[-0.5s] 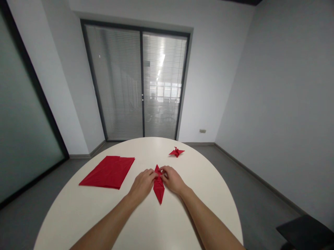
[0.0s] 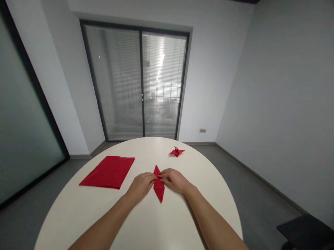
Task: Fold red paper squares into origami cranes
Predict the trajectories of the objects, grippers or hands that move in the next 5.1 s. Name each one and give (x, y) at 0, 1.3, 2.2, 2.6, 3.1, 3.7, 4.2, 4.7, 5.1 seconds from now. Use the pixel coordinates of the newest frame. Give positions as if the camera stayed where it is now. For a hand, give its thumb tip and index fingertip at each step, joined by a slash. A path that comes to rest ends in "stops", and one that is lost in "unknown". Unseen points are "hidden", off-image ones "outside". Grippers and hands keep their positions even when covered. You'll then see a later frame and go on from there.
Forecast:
red origami crane: (159, 183) (157, 171) (158, 181) (158, 177) (157, 176) (159, 177) (157, 173) stops
left hand: (154, 181)/(158, 180) (154, 171)/(155, 169) (154, 174)/(155, 172) (155, 173)/(152, 170) (156, 174)/(154, 172) (155, 179)/(156, 177) (157, 175)/(156, 174) (157, 175)/(156, 173) (156, 172)/(156, 172)
right hand: (162, 180)/(157, 178) (159, 171)/(156, 172) (162, 174)/(155, 173) (160, 174)/(157, 165) (160, 174)/(157, 167) (162, 171)/(162, 166) (158, 175)/(158, 169) (160, 176)/(161, 167) (161, 173)/(161, 172)

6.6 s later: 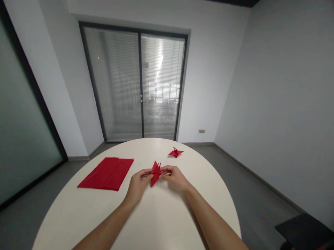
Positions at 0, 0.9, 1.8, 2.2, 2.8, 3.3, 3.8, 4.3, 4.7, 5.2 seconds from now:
red origami crane: (156, 174) (156, 175) (158, 176) (158, 178) stops
right hand: (159, 177)/(158, 171) (159, 173)/(159, 175) (160, 173)/(161, 175) (160, 175)/(159, 170) (164, 168)/(165, 169) (163, 170)/(164, 168) (163, 168)/(162, 167) (162, 169)/(161, 168) stops

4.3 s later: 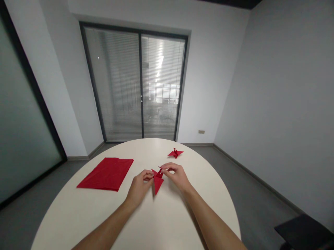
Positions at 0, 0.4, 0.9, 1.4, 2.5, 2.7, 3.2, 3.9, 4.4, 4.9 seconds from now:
red origami crane: (158, 180) (158, 180) (158, 180) (157, 181) (159, 180) (159, 180) (158, 179) (157, 178) (154, 174) (155, 171)
right hand: (162, 170)/(161, 169) (162, 170)/(161, 170) (162, 171)/(162, 170) (163, 173)/(162, 172) (162, 171)/(164, 167) (163, 169)/(164, 165) (162, 171)/(162, 163) (163, 169)/(163, 162) (161, 175)/(161, 165) (160, 175)/(161, 167)

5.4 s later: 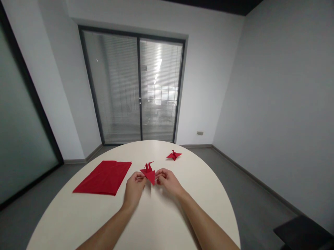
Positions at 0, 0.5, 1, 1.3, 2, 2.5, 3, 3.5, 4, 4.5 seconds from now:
red origami crane: (149, 174) (151, 172) (155, 174) (155, 173) (175, 162) (174, 167) (172, 169) (176, 167) (178, 166) (180, 165)
left hand: (148, 176)/(144, 177) (149, 177)/(147, 181) (152, 182)/(151, 187) (153, 182)/(151, 188) (149, 194)/(149, 197) (149, 194)/(149, 197) (168, 190)/(167, 181) (175, 181)/(173, 170) (178, 179)/(178, 169) (178, 178)/(181, 169)
right hand: (156, 177)/(155, 176) (151, 173)/(154, 178) (155, 171)/(156, 175) (156, 171)/(156, 176) (181, 162)/(181, 164) (179, 164)/(179, 167) (175, 167)/(176, 169) (183, 170)/(180, 167) (181, 168)/(179, 160) (180, 166)/(179, 164)

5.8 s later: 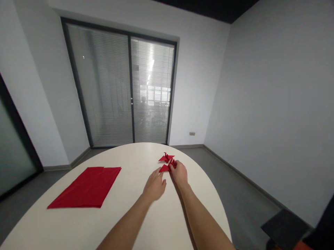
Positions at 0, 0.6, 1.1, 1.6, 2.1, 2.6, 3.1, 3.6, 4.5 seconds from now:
red paper square: (87, 187) (87, 187) (87, 187) (86, 184) (95, 180) (145, 196) (141, 208) (140, 207) (141, 204)
left hand: (165, 180)/(165, 172) (164, 179)/(166, 173) (142, 185)/(141, 176) (103, 188)/(99, 188) (115, 186)/(114, 178) (157, 213)/(159, 210) (151, 215)/(151, 196) (132, 204)/(130, 190) (125, 200)/(126, 187)
right hand: (172, 165)/(172, 165) (171, 165)/(173, 164) (175, 175)/(170, 172) (150, 191)/(148, 187) (154, 190)/(152, 186) (165, 188)/(163, 179) (156, 193)/(152, 183) (141, 203)/(147, 186) (134, 203)/(138, 187)

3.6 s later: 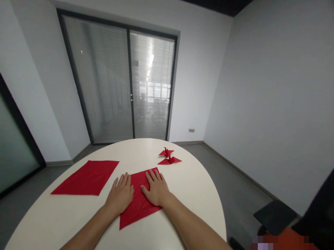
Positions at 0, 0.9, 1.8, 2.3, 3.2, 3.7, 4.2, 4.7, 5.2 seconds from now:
red paper square: (140, 195) (136, 193) (137, 192) (138, 191) (137, 192) (136, 186) (137, 181) (137, 176) (139, 177)
left hand: (132, 187)/(131, 176) (126, 184)/(127, 174) (130, 220)/(136, 186) (132, 214)/(136, 187) (130, 217)/(136, 190) (130, 203)/(134, 184) (121, 194)/(127, 189) (123, 176)/(121, 183) (134, 186)/(134, 173)
right hand: (141, 186)/(146, 172) (134, 186)/(138, 173) (139, 199)/(138, 182) (144, 218)/(140, 184) (144, 210)/(140, 187) (143, 204)/(139, 182) (146, 193)/(143, 185) (150, 175)/(150, 177) (151, 174)/(151, 165)

